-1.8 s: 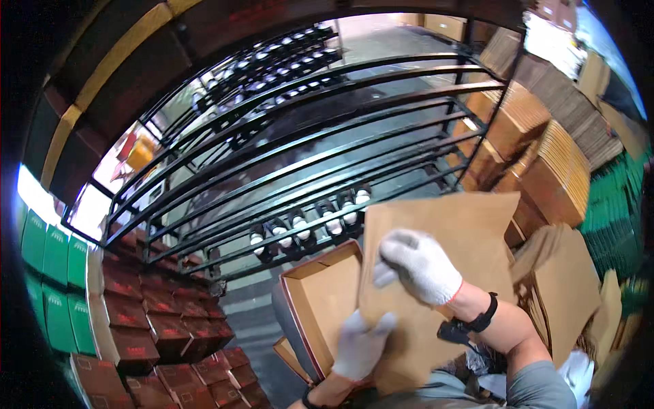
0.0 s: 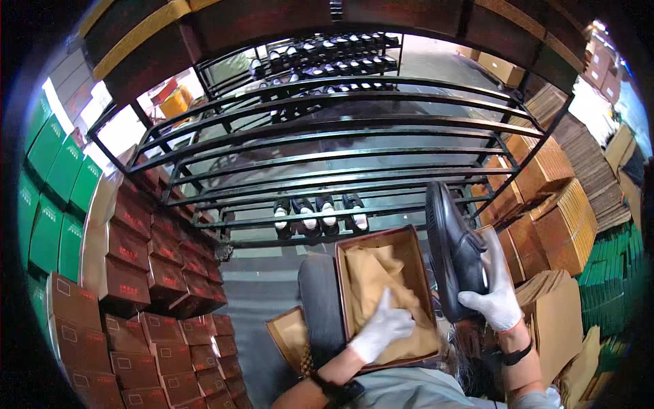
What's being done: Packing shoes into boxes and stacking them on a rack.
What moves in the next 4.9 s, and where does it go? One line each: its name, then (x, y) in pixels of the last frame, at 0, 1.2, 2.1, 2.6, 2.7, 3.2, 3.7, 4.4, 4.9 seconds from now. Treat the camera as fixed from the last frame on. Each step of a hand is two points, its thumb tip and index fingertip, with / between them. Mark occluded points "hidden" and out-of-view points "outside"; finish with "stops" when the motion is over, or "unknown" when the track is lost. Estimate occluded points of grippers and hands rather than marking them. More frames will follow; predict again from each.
brown shoebox: (386, 297) (413, 297) (365, 302) (348, 318) (337, 315) hidden hidden hidden hidden
brown shoebox: (289, 335) (289, 335) (289, 335) (289, 335) (289, 335) (289, 335) (289, 335) (278, 308) (378, 298)
orange patterned box lid: hidden (413, 292) (362, 299) (343, 315) (333, 313) hidden hidden hidden hidden
left hand: (401, 320)/(385, 292) (397, 346)/(358, 307) (320, 278)/(308, 261) (298, 290)/(283, 275) (281, 291)/(269, 280) unknown
right hand: (464, 296)/(481, 235) (463, 311)/(465, 278) (373, 257)/(362, 221) (338, 263)/(334, 218) (342, 286)/(337, 234) unknown

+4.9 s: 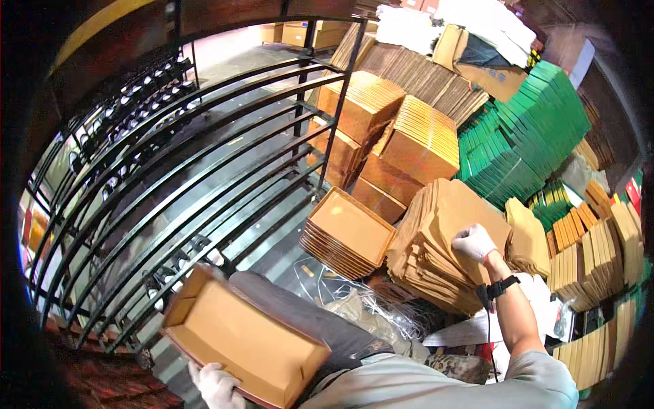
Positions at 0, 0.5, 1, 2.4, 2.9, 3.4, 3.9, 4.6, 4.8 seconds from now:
brown shoebox: (245, 339) (216, 348) stops
brown wrapping paper sheet: (470, 220) (327, 260) (239, 370) (252, 324) (233, 336) (256, 305) (282, 328) (248, 335) (238, 348)
black leather shoe: (207, 252) (207, 252) (198, 250) (259, 274) (223, 307) (243, 223) (234, 250) (236, 281) (240, 320)
black leather shoe: (184, 265) (184, 265) (184, 265) (295, 304) (316, 307) (337, 309) hidden hidden hidden
left hand: (231, 387)/(237, 384) (309, 314)/(300, 299) outside (265, 342)/(241, 332) (281, 332)/(277, 324) (294, 313)/(283, 298) (288, 306)/(282, 312) (333, 377)/(305, 370) (331, 375)/(313, 366)
right hand: (455, 242)/(457, 243) (285, 246)/(279, 249) (204, 278)/(209, 259) (304, 293)/(292, 259) (280, 337)/(246, 284) (302, 220)/(278, 200) (301, 215)/(271, 208) (186, 273)/(214, 250) (173, 291)/(198, 275)

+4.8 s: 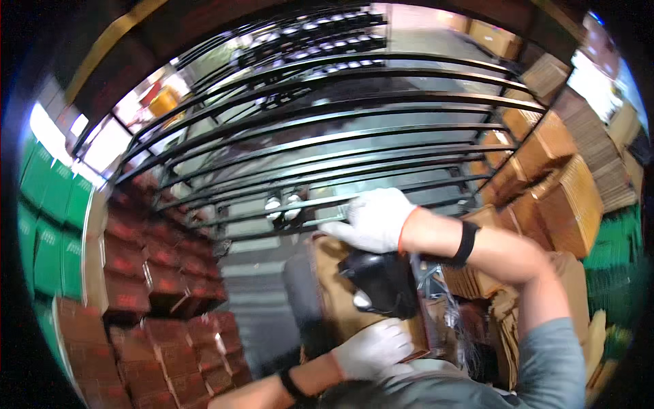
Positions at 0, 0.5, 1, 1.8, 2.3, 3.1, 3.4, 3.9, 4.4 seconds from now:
brown shoebox: (368, 302) (370, 296) (382, 290) (393, 287) (351, 274) hidden hidden hidden hidden
orange patterned box lid: (485, 246) (483, 247) (489, 221) (391, 279) (348, 269) hidden hidden hidden hidden
brown wrapping paper sheet: (342, 297) (350, 311) (360, 297) hidden hidden hidden hidden hidden hidden
black leather shoe: (380, 281) (394, 293) (401, 284) hidden hidden hidden hidden hidden hidden
bundle of nested brown shoeboxes: (80, 332) (80, 332) (80, 332) (80, 332) (80, 332) (80, 332) (80, 332) (80, 332) outside
left hand: (406, 368)/(397, 351) (376, 284)/(380, 249) (355, 351)/(324, 320) (366, 288)/(340, 259) (304, 272)/(299, 259) unknown
right hand: (336, 223)/(362, 219) (471, 288)/(475, 285) (503, 255)/(501, 252) (422, 276)/(418, 210) (389, 270)/(381, 235) unknown

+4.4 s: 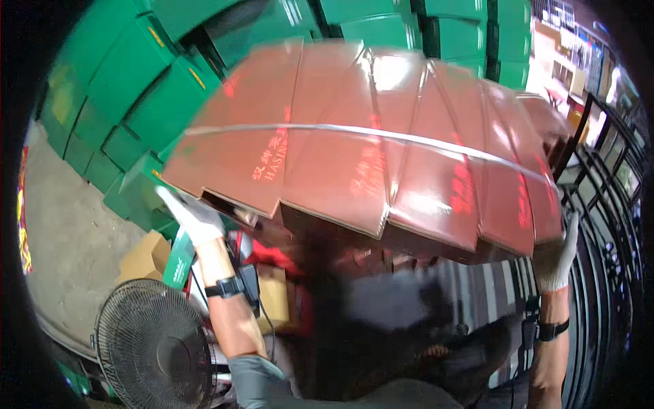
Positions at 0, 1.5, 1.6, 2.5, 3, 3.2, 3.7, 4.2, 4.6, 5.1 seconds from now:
brown shoebox: hidden (413, 290) (414, 288) (391, 243) (471, 301) (501, 323) (482, 355) (469, 363) stops
brown wrapping paper sheet: hidden hidden hidden hidden hidden hidden hidden outside (515, 365) (476, 351)
bundle of nested brown shoeboxes: (368, 158) (433, 317) (437, 315) (447, 295) stops
white plastic strap: (373, 133) (492, 267) (497, 264) hidden hidden hidden hidden hidden hidden hidden
left hand: (158, 191)/(172, 176) (443, 298)/(443, 273) (442, 299)/(442, 273) (396, 278)/(388, 270) unknown
right hand: (572, 215)/(542, 200) (497, 285)/(497, 284) (499, 277)/(499, 278) outside outside outside unknown

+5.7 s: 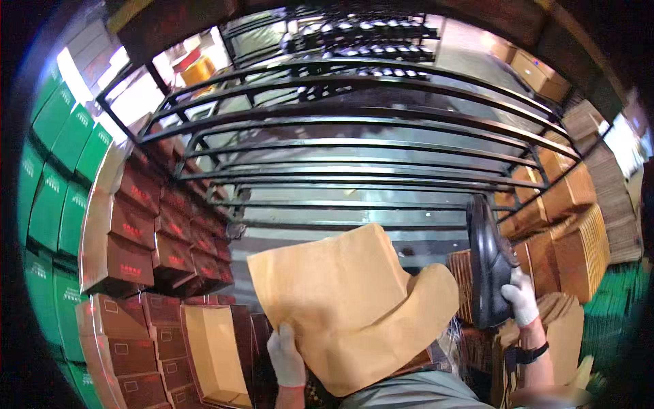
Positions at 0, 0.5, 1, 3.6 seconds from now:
brown shoebox: (417, 360) (417, 360) (479, 314) outside
brown wrapping paper sheet: (347, 305) (391, 294) (392, 308) hidden
black leather shoe: (490, 261) (488, 270) (440, 313) hidden
left hand: (286, 326)/(297, 326) (427, 321)/(409, 293) (434, 365)/(445, 346) (95, 115)/(109, 100)
right hand: (501, 292)/(492, 285) (492, 324)/(508, 286) (427, 271)/(412, 234) unknown

